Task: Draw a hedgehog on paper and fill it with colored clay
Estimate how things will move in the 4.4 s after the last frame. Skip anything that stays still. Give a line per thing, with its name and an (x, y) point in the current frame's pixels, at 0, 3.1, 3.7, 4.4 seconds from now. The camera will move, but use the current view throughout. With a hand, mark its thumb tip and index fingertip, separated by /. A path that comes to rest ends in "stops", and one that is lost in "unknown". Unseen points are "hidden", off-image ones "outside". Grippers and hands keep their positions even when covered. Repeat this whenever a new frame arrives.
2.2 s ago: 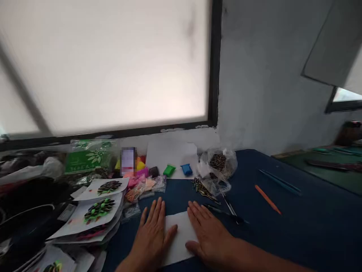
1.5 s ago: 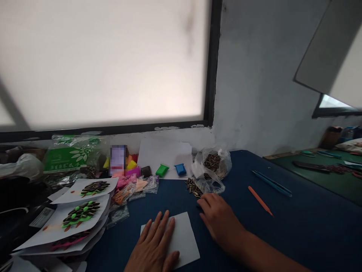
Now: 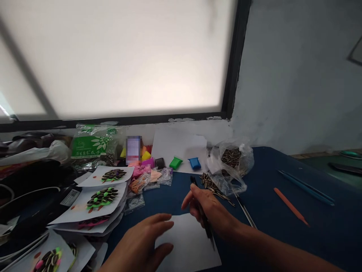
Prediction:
black pen: (204, 215) (183, 202) (184, 204) (184, 206)
small white paper sheet: (188, 243) (182, 223) stops
left hand: (165, 242)/(175, 223) (165, 243)/(165, 206) (163, 241)/(168, 207) (170, 256)/(168, 207)
right hand: (187, 181)/(184, 210) (172, 212)/(176, 217) (172, 218)/(175, 221) (173, 219)/(173, 222)

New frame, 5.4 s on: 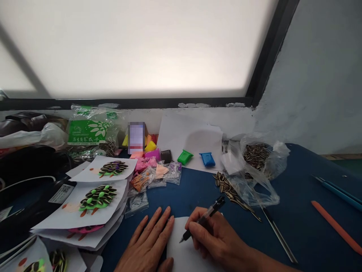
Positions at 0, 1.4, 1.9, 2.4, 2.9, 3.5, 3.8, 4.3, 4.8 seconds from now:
black pen: (203, 219) (202, 221) (202, 220) (199, 221) (202, 224) (201, 223) (200, 225) (202, 233) (202, 235)
right hand: (185, 219)/(190, 234) (182, 224)/(187, 240) (184, 239)/(185, 232) (182, 232)/(190, 241) (182, 229)/(184, 235) (184, 230)/(188, 236) (186, 232)/(186, 240) (190, 240)/(183, 242) (193, 239)/(183, 242)

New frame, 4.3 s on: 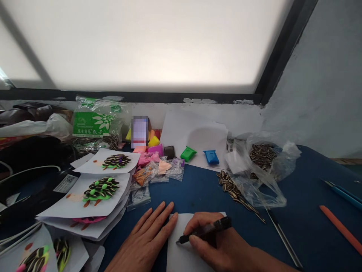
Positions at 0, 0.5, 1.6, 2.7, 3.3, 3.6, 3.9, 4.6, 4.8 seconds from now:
left hand: (174, 270)/(181, 215) outside/(180, 216) outside/(182, 217) outside/(183, 216) outside/(182, 216) stops

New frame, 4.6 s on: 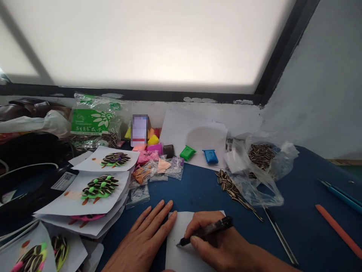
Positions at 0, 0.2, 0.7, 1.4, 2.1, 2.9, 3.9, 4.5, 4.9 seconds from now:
black pen: (205, 232) (206, 232) (207, 231) (210, 231) (213, 232) (215, 231) (214, 228) (215, 224) (215, 223)
right hand: (196, 237)/(185, 242) (196, 238)/(185, 241) (197, 236)/(188, 242) (197, 238)/(191, 243) (200, 238)/(193, 242) (203, 237)/(196, 242) (203, 234)/(201, 239) (202, 230)/(200, 234) (203, 225)/(201, 232)

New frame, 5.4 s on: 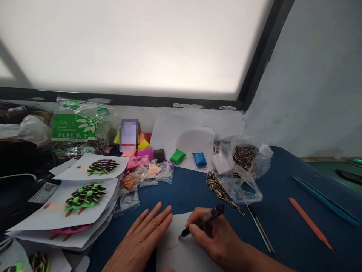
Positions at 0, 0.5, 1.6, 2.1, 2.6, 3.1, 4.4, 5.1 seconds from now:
black pen: (202, 222) (203, 224) (207, 219) (208, 219) (211, 219) (217, 220) (227, 227) (233, 233)
left hand: (172, 267)/(177, 214) (178, 266)/(185, 215) (181, 263)/(183, 219) (179, 264)/(183, 219) (175, 265)/(184, 219) (178, 264)/(184, 218) (180, 263)/(184, 218) (180, 261)/(184, 219)
right hand: (190, 226)/(189, 232) (192, 226)/(189, 233) (193, 218)/(194, 230) (194, 218)/(195, 230) (197, 217)/(199, 231) (202, 217)/(204, 231) (211, 222)/(217, 238) (216, 226)/(222, 245)

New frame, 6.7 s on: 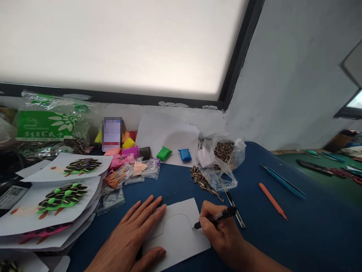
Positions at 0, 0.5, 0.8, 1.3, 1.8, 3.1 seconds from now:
black pen: (215, 219) (215, 217) (209, 224) (183, 237) (181, 238) (185, 239)
left hand: (165, 246)/(169, 207) (162, 244)/(165, 206) (162, 245)/(161, 212) (158, 271)/(160, 206) (159, 269)/(161, 206) (156, 266)/(162, 208)
right hand: (203, 215)/(208, 228) (202, 214)/(208, 228) (192, 222)/(194, 237) (167, 238)/(165, 243) (163, 241)/(161, 246) (169, 239)/(171, 250)

